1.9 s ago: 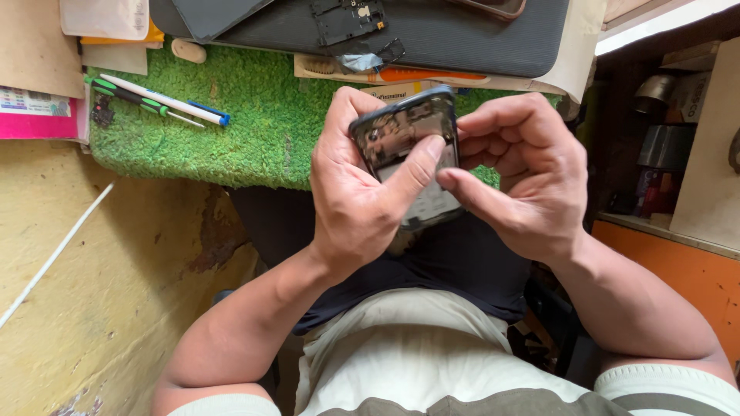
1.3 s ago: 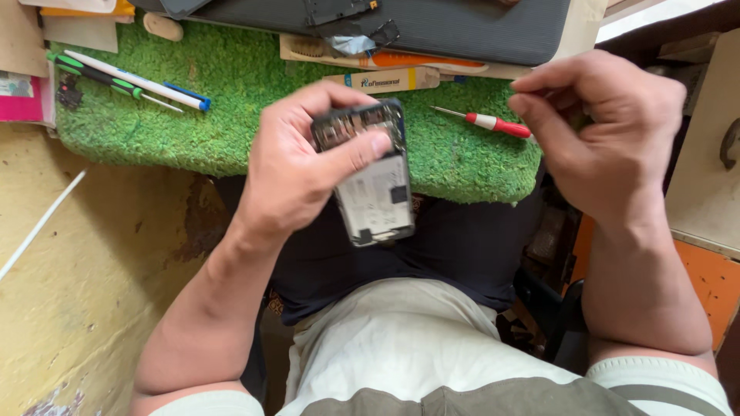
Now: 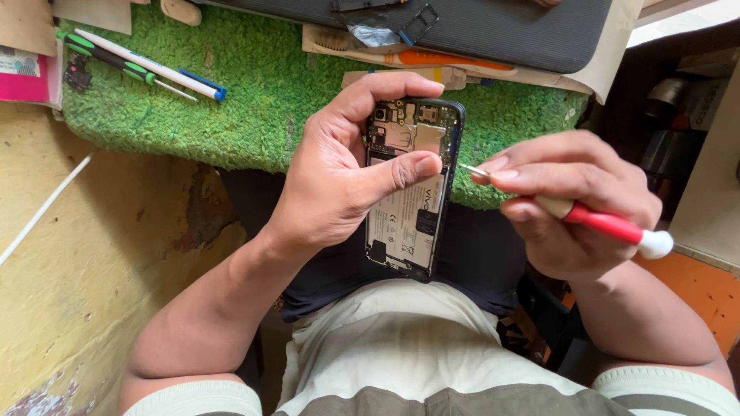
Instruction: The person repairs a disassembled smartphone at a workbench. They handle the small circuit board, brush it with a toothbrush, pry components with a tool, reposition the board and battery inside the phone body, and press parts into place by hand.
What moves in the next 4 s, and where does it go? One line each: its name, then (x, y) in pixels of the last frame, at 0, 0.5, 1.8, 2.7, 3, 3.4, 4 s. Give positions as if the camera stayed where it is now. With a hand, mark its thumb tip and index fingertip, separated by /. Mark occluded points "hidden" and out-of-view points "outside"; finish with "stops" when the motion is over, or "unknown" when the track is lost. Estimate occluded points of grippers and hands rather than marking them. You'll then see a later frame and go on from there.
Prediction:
opened smartphone: (412, 188) (422, 185) (423, 172) (424, 168) (424, 173) (425, 175) (416, 164)
red and white screwdriver: (575, 213) (563, 228) (580, 218) (580, 216) (578, 218) (576, 221) (557, 177)
left hand: (440, 162)/(431, 97) (443, 183)/(436, 112) (450, 191)/(436, 128) (455, 182)/(439, 124) (447, 187)/(440, 136) (443, 196)/(436, 148) (453, 151)/(430, 108)
right hand: (507, 197)/(504, 175) (491, 204)/(503, 189) (534, 202)/(537, 191) (535, 202)/(537, 187) (531, 203)/(534, 188) (527, 199)/(530, 192) (515, 168)/(515, 151)

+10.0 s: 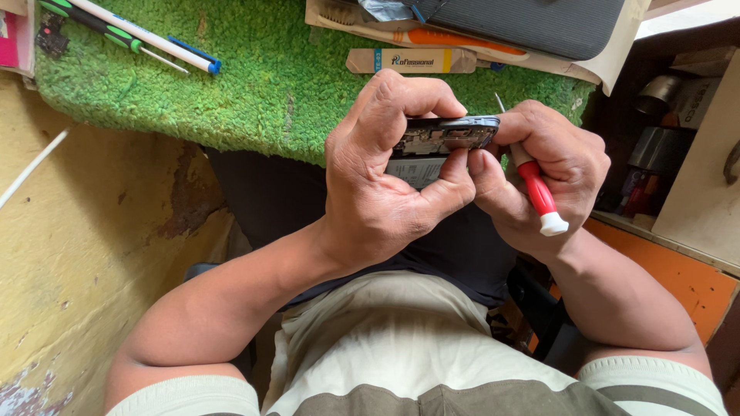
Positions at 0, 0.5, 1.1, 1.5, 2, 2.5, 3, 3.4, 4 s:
opened smartphone: (436, 147) (439, 144) (488, 113) (445, 113) (397, 139) stops
red and white screwdriver: (530, 171) (529, 168) (584, 153) (706, 132) (520, 103) (507, 103) (495, 104) (480, 104) (480, 104)
flat metal pry tool with blue and yellow stripes: (412, 60) (412, 60) (412, 60) (412, 60) (412, 60) (412, 60) (395, 57) (464, 71) (548, 89)
left hand: (465, 154)/(444, 120) (467, 149)/(449, 115) (474, 171)/(464, 71) (397, 159)/(448, 80) (365, 165)/(439, 138) (375, 170)/(419, 147) (389, 167)/(414, 135) (394, 170)/(410, 135) (405, 172)/(415, 116)
right hand: (474, 152)/(484, 139) (472, 149)/(486, 137) (515, 115)/(505, 126) (665, 58)/(593, 71) (494, 116)/(511, 93) (450, 81)/(446, 55) (433, 59)/(434, 53) unknown

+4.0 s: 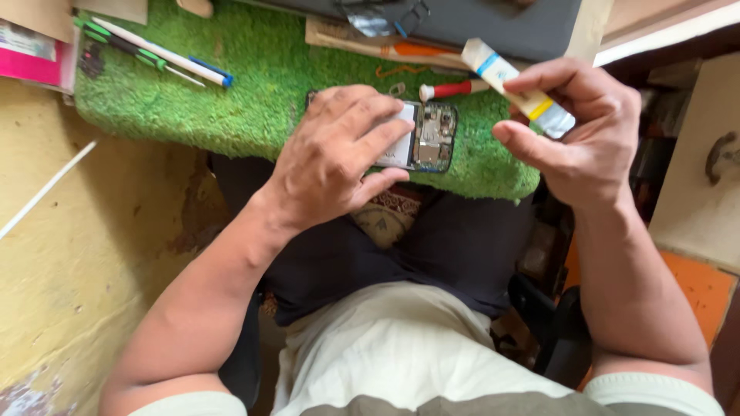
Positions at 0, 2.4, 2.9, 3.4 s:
flat metal pry tool with blue and yellow stripes: (518, 89) (467, 82) (511, 106) (506, 99)
right hand: (506, 119)/(519, 88) (482, 78)/(477, 67) (499, 116)/(502, 104) (499, 115)/(499, 97)

